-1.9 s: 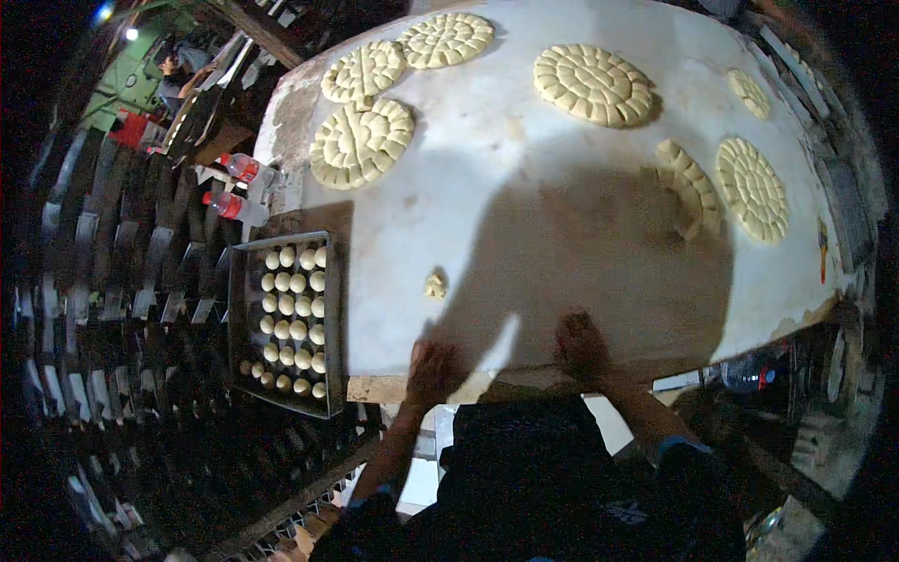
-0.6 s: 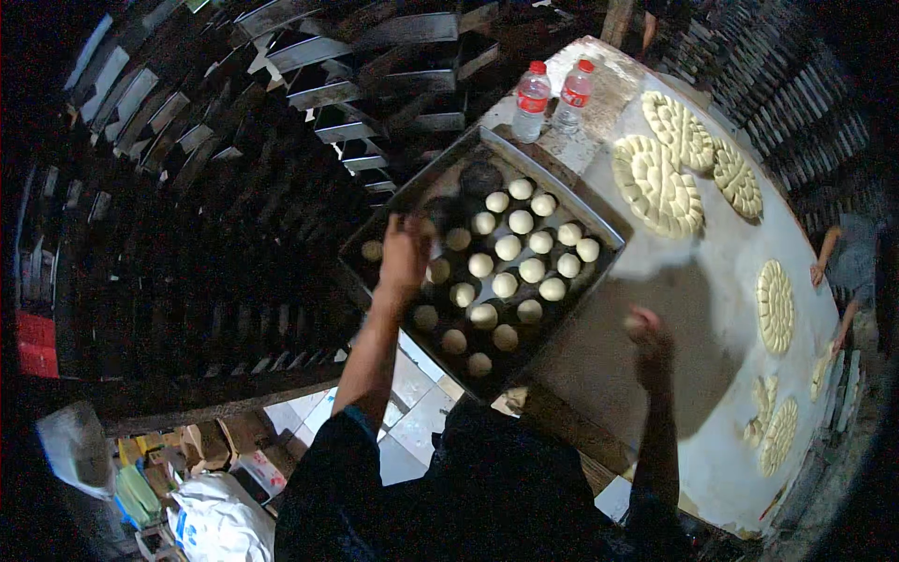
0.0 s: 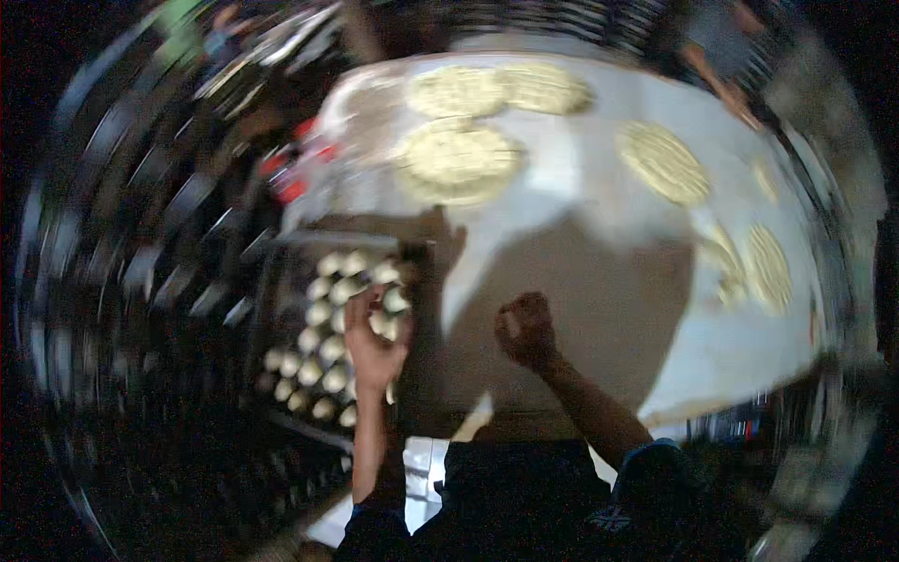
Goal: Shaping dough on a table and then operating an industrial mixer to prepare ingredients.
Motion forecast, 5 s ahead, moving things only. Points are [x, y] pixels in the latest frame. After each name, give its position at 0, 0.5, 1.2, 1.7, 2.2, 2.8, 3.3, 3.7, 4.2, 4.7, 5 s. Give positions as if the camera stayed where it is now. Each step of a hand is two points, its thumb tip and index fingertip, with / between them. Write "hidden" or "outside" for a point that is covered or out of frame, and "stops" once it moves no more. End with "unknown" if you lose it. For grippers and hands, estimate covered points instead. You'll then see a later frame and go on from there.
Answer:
dough ball: hidden [692, 253] [570, 353] [463, 339] [470, 330] [484, 329] [286, 329] stops
dough ball: hidden hidden [600, 350] [670, 343] [648, 322] [647, 304] [508, 303] [312, 336] hidden hidden hidden
dough ball: hidden hidden hidden hidden hidden hidden hidden hidden hidden [693, 238] [642, 279]
left hand: [410, 323]/[392, 297] [699, 274]/[697, 259] [581, 377]/[582, 344] [496, 342]/[481, 326] [495, 330]/[489, 321] [490, 319]/[487, 313] [302, 343]/[293, 324] [272, 364]/[250, 346] [683, 299]/[683, 282] [706, 247]/[701, 250] [643, 288]/[634, 272]
right hand: [500, 326]/[505, 319] [698, 361]/[703, 362] [601, 352]/[606, 339] [650, 337]/[656, 336] [631, 325]/[638, 312] [635, 295]/[641, 288] [502, 307]/[501, 289] [328, 351]/[318, 337] [695, 345]/[702, 344] [699, 331]/[706, 327] [679, 334]/[683, 333]

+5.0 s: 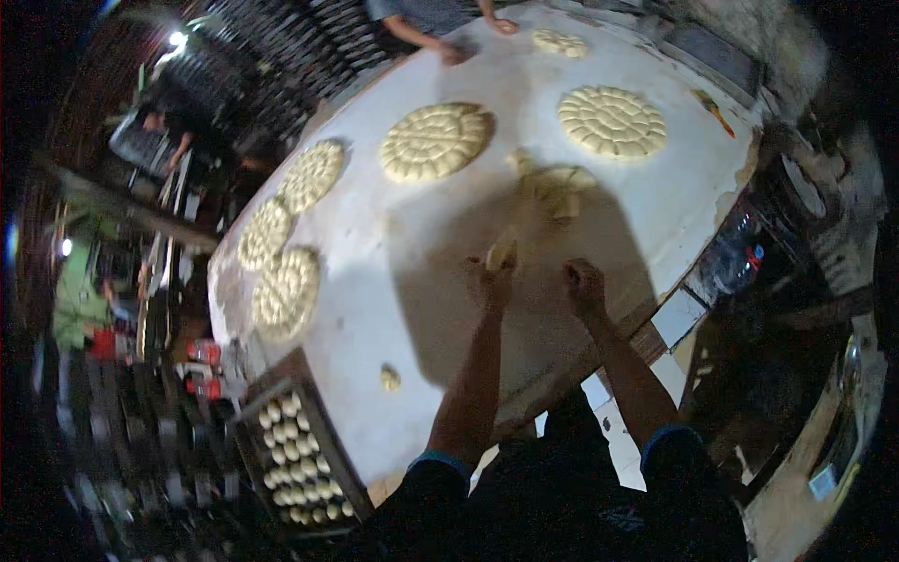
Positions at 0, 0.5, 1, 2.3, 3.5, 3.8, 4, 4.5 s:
dough ball: [499, 256] [396, 410] [405, 391] [268, 451] hidden hidden hidden hidden
dough ball: hidden [529, 326] [522, 334] [436, 332] hidden hidden hidden hidden
dough ball: hidden hidden hidden hidden [565, 212] [546, 217] [529, 263] [390, 413]
dough ball: hidden hidden hidden hidden hidden hidden [559, 268] [471, 378]
left hand: [505, 263]/[487, 256] [410, 402]/[404, 399] [405, 379]/[410, 382] [290, 444]/[276, 434] [581, 215]/[569, 209] [561, 211]/[556, 206] [545, 266]/[531, 255] [400, 409]/[398, 404]
right hand: [559, 280]/[566, 274] [533, 325]/[538, 320] [504, 341]/[508, 322] [438, 339]/[435, 323] [598, 276]/[601, 273] [591, 213]/[576, 227] [563, 273]/[573, 278] [475, 379]/[486, 362]

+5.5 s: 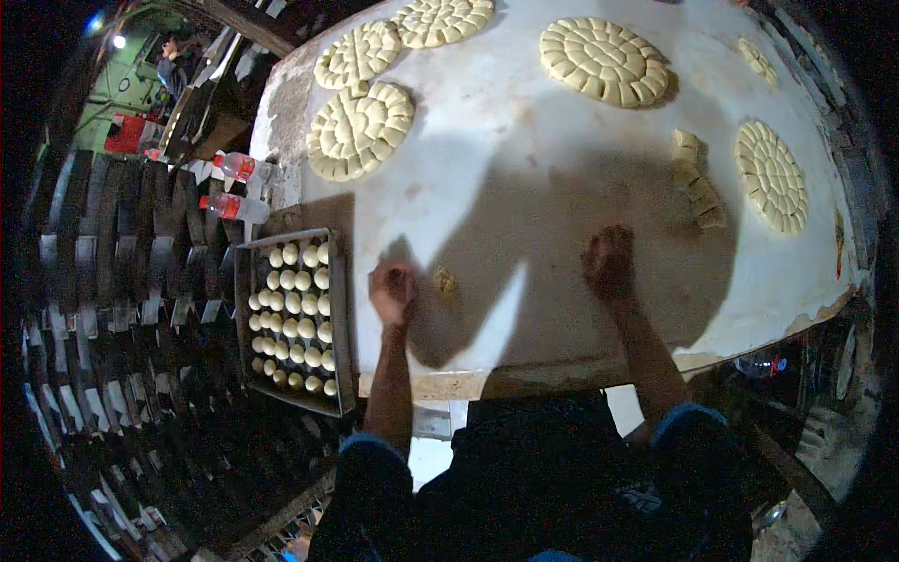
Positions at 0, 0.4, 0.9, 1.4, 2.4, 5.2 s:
dough ball: [393, 285] [378, 304] [359, 318] [245, 304] stops
dough ball: [607, 259] [637, 248] [663, 277] [264, 274] hidden hidden
left hand: [404, 276]/[400, 273] [398, 293]/[390, 285] [361, 321]/[350, 301] [249, 320]/[223, 302] [377, 338]/[369, 332] [259, 270]/[249, 255]
right hand: [585, 258]/[591, 244] [614, 243]/[624, 231] [652, 259]/[656, 253] [271, 285]/[267, 271] [658, 250]/[677, 240] [469, 264]/[477, 254]

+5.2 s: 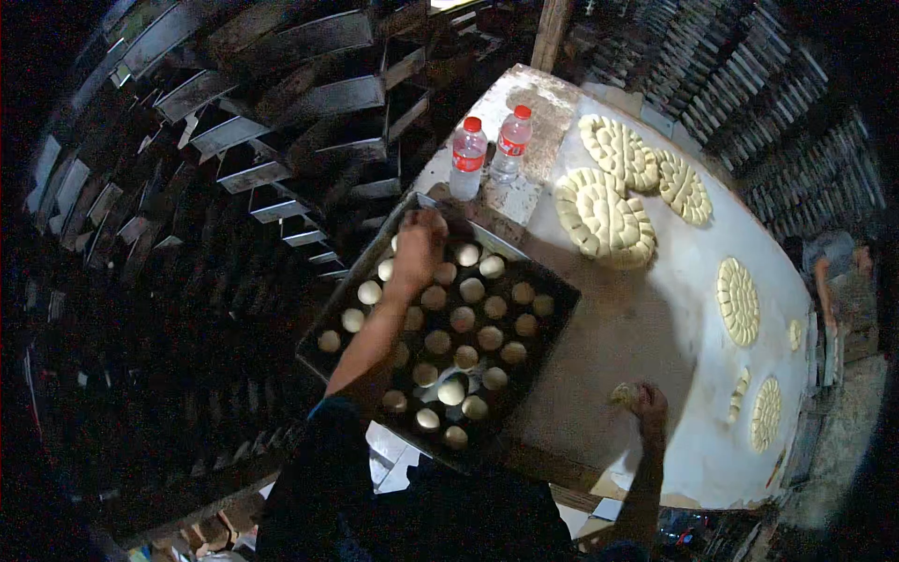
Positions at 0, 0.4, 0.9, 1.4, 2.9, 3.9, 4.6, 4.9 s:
metal baking tray: [442, 330] [442, 330] [443, 330] [446, 354] hidden hidden hidden hidden
dough ball: [635, 399] [465, 236] [449, 241] hidden hidden hidden hidden hidden
left hand: [435, 246]/[437, 221] [404, 274]/[385, 232] [467, 435]/[416, 416] [482, 488]/[448, 476] outside outside unknown
right hand: [639, 392]/[638, 385] [463, 256]/[470, 229] [598, 396]/[606, 381] [652, 419]/[665, 402] unknown

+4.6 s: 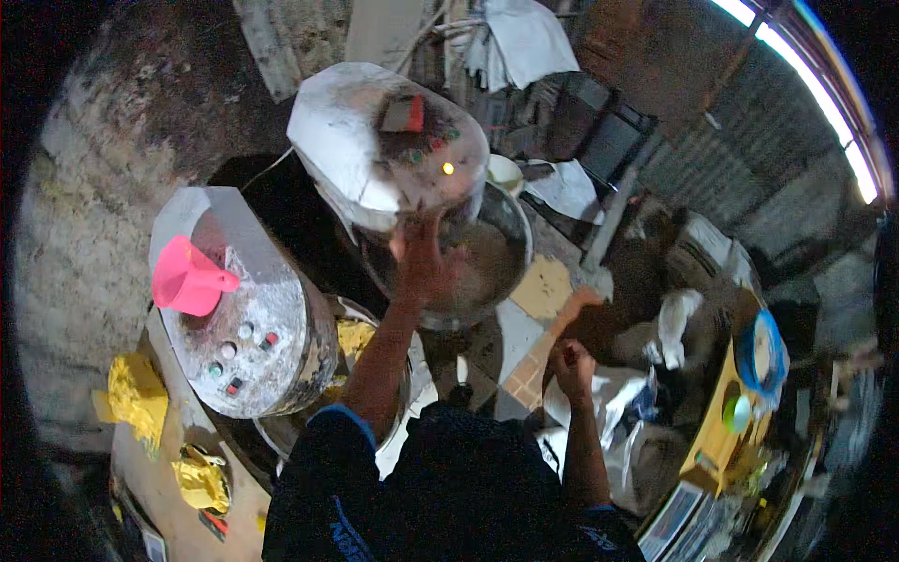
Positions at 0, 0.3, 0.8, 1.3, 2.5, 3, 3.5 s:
pink plastic scoop: [188, 278] [188, 278] [188, 278] [188, 278] [298, 172] [574, 141] [585, 151]
left hand: [477, 252]/[457, 211] [462, 200]/[443, 157] [470, 192]/[434, 158] [453, 268]/[412, 256] [376, 197]/[344, 196] [595, 166]/[587, 158] [532, 184]/[523, 183]
right hand: [567, 355]/[569, 354] [569, 291]/[571, 291] [513, 189]/[514, 184] [467, 172]/[463, 162] [662, 286]/[661, 276] [597, 165]/[585, 171] [589, 161]/[583, 161]

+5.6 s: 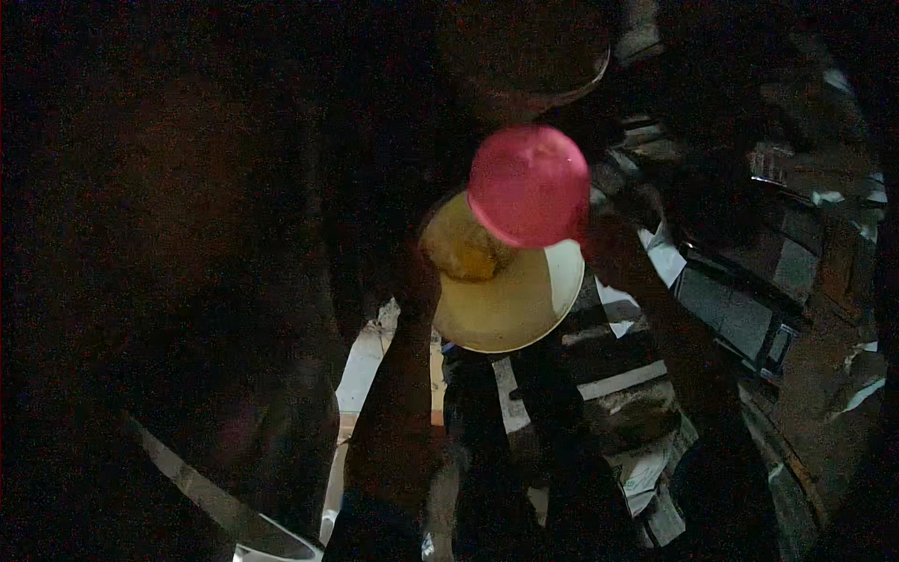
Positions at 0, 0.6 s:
pink plastic scoop: [530, 187] [481, 256]
right hand: [574, 237]/[583, 225] [523, 253]/[522, 282]

